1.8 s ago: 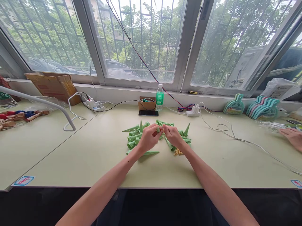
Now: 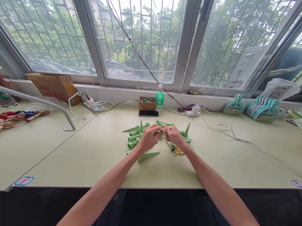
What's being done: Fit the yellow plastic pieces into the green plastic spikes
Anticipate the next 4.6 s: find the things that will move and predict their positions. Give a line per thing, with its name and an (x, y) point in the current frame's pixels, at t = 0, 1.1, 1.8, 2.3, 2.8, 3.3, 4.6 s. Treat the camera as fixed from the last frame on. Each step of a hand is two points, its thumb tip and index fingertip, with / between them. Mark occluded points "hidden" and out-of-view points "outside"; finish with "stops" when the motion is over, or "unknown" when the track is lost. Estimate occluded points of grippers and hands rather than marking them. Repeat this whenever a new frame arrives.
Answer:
green plastic spike: (159, 131) (157, 127) (158, 131) (158, 130) (157, 128) (160, 131) (163, 136)
left hand: (164, 132)/(164, 133) (164, 130)/(165, 128) (163, 131)/(165, 132) (163, 131)/(164, 131) (163, 129)/(161, 128) (162, 137)/(164, 129) (162, 129)/(161, 127)
right hand: (162, 124)/(169, 136) (165, 124)/(165, 134) (164, 125)/(167, 134) (163, 124)/(171, 135) (169, 121)/(172, 131) (159, 130)/(162, 133) (163, 127)/(166, 134)

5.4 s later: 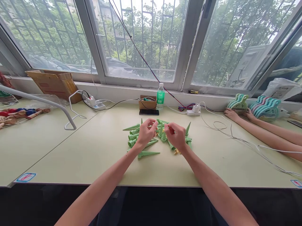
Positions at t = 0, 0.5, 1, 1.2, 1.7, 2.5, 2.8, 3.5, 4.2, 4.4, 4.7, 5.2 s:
green plastic spike: (148, 154) (148, 154) (147, 153) (148, 153) (151, 142) (161, 125) (162, 124) (161, 126) (157, 124) (157, 124) stops
left hand: (159, 122)/(157, 124) (154, 118)/(154, 122) (155, 119)/(155, 124) (156, 119)/(155, 123) (156, 120)/(156, 126) (158, 120)/(154, 129) (162, 124)/(162, 126) (164, 131)/(162, 130) (160, 127)/(158, 128) (161, 128)/(158, 130) stops
right hand: (166, 125)/(167, 132) (149, 151)/(153, 152) (152, 157)/(150, 154) (153, 156)/(151, 154) (156, 145)/(151, 143) (164, 129)/(158, 122) (166, 128)/(159, 119) (170, 125)/(165, 115) (170, 128)/(168, 130) (170, 131)/(170, 134) (171, 133)/(169, 135) (172, 136)/(170, 136)

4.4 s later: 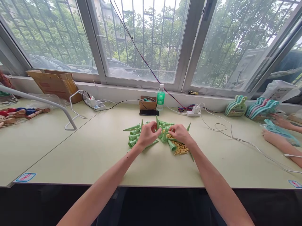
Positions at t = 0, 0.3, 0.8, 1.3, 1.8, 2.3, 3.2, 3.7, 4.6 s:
small yellow plastic piece: hidden hidden hidden hidden hidden hidden (169, 135) (169, 136) (172, 123)
right hand: (170, 131)/(170, 134) (171, 134)/(169, 136) (172, 136)/(169, 137) (172, 136)/(170, 138) (172, 136)/(170, 138) (171, 138)/(171, 139) (171, 138)/(170, 140) (173, 137)/(172, 139) (172, 122)/(172, 125)

